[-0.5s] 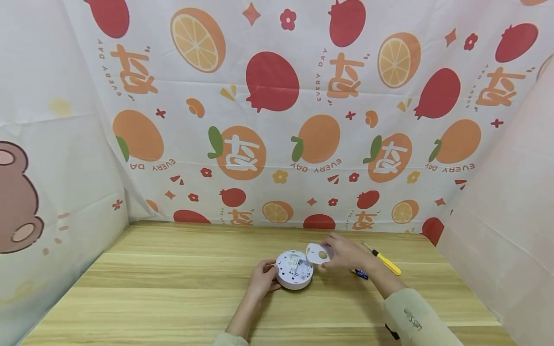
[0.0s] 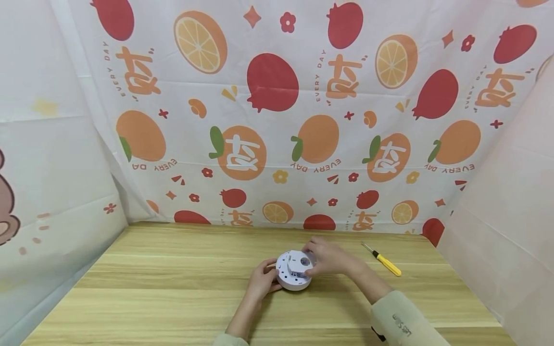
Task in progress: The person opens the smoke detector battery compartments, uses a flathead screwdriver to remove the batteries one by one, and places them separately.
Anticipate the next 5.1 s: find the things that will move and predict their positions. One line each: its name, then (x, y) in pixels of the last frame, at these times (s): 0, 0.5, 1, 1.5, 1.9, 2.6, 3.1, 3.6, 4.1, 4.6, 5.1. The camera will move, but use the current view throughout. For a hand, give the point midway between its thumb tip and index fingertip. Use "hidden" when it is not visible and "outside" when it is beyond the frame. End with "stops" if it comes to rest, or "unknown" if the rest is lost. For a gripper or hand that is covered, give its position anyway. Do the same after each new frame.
right hand: (289, 265) (282, 270) (280, 271) (280, 270) (292, 253) (292, 267) (292, 267) (292, 267) (292, 268) (291, 270) (295, 259)

